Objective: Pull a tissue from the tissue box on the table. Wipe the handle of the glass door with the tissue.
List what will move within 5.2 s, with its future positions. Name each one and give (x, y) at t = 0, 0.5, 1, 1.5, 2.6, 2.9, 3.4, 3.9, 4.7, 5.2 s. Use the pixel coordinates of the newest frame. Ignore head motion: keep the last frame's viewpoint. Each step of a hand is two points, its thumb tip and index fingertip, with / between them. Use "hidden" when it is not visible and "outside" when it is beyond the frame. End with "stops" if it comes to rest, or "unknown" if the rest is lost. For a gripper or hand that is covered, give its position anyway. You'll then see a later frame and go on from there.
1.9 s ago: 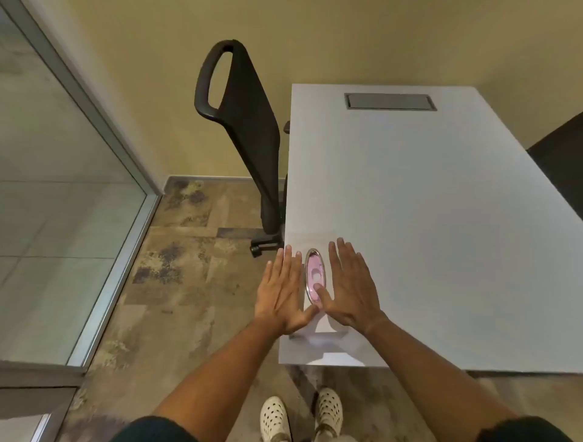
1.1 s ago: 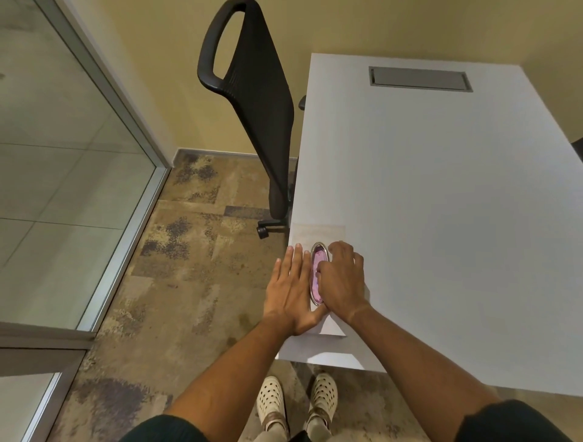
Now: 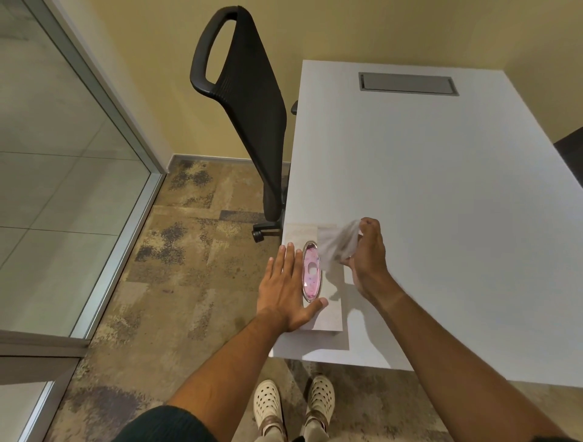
white tissue: (340, 242) (337, 236) (290, 238) (156, 271) outside outside outside outside outside outside
left hand: (328, 295)/(297, 248) (322, 292)/(291, 247) (283, 279)/(237, 237) (158, 316)/(71, 279) unknown
right hand: (362, 224)/(351, 224) (327, 229)/(340, 219) (300, 251)/(290, 223) (185, 274)/(156, 251) outside outside outside outside outside outside

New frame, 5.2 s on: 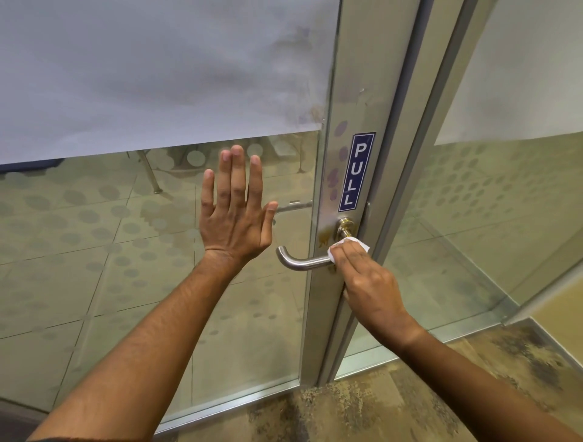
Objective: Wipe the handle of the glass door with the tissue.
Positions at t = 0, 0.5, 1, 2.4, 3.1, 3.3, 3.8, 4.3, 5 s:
white tissue: (349, 246) (345, 237) (351, 259) (337, 281) (338, 223) (337, 224) (352, 225) (342, 223) (361, 240)
right hand: (352, 266)/(335, 245) (354, 253)/(341, 229) (355, 267)/(351, 242) (347, 279)/(344, 264) (338, 236)/(337, 223) (339, 236)/(338, 222) (353, 226)/(351, 218) (341, 234)/(342, 220) (367, 249)/(368, 232)

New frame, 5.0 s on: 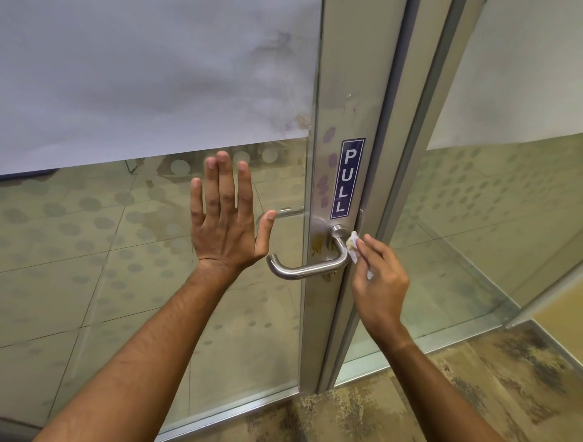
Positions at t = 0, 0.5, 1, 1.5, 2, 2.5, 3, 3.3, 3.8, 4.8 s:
white tissue: (354, 248) (347, 229) (348, 232) (349, 229) (350, 238) (327, 262) (319, 243) (319, 246) (322, 250) (319, 261)
right hand: (361, 256)/(362, 239) (341, 252)/(351, 231) (344, 245)/(350, 225) (341, 265)/(354, 229) (338, 268)/(346, 241) (327, 277)/(328, 265) (300, 276)/(317, 239) (293, 281)/(315, 244) (298, 286)/(314, 248) (328, 279)/(321, 277)

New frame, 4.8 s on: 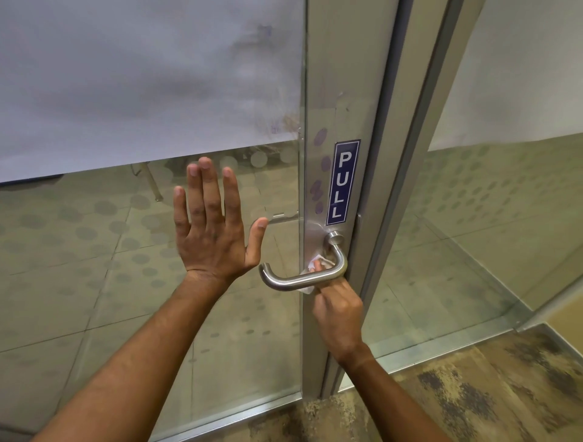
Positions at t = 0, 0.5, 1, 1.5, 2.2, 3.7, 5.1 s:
white tissue: (316, 269) (350, 250) (345, 259) (343, 239) (329, 266) (344, 240) (330, 264)
right hand: (325, 288)/(318, 286) (352, 248)/(359, 243) (344, 273)/(342, 251) (343, 260)/(348, 236) (332, 266)/(339, 251) (346, 256)/(340, 237) (325, 270)/(331, 247)

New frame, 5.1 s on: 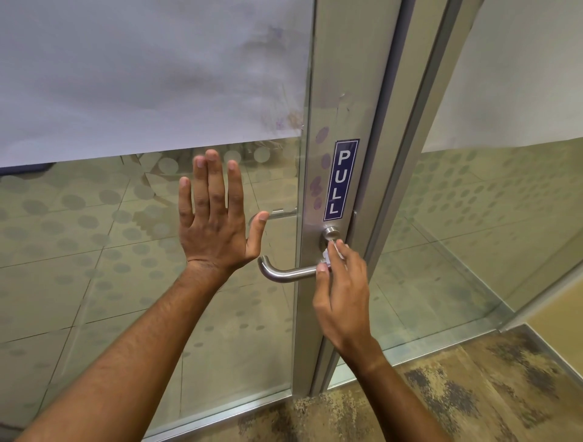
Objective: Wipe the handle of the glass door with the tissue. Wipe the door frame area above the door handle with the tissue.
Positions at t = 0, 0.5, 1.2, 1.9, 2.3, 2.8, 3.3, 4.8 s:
white tissue: (327, 257) (327, 261) (294, 264) (345, 254) (342, 244) (355, 189) (328, 129) (332, 137)
left hand: (259, 203)/(223, 156) (259, 202)/(224, 157) (261, 204)/(226, 157) (259, 202)/(222, 156) (260, 203)/(225, 155) (263, 210)/(229, 156) (267, 169)/(230, 100) (269, 164)/(232, 99)
right hand: (322, 263)/(328, 241) (324, 265)/(332, 244) (285, 309)/(267, 270) (320, 276)/(327, 250) (339, 243)/(348, 229) (354, 193)/(360, 173) (340, 139)/(339, 120) (298, 181)/(330, 131)

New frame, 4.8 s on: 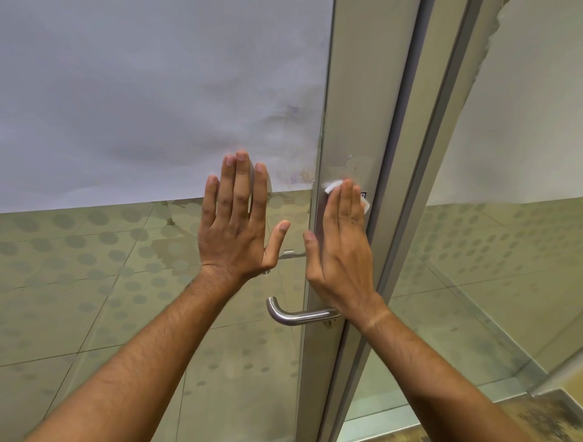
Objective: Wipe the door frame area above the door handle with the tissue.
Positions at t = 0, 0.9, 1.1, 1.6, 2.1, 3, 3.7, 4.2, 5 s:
white tissue: (341, 190) (340, 231) (342, 205) (336, 226) (332, 233) (340, 242) (341, 235) (345, 242) (342, 243)
right hand: (309, 228)/(339, 185) (320, 270)/(332, 224) (315, 250)/(332, 206) (317, 256)/(331, 214) (340, 264)/(330, 228) (315, 284)/(327, 238) (307, 280)/(325, 233) (316, 285)/(327, 237) (319, 284)/(328, 240)

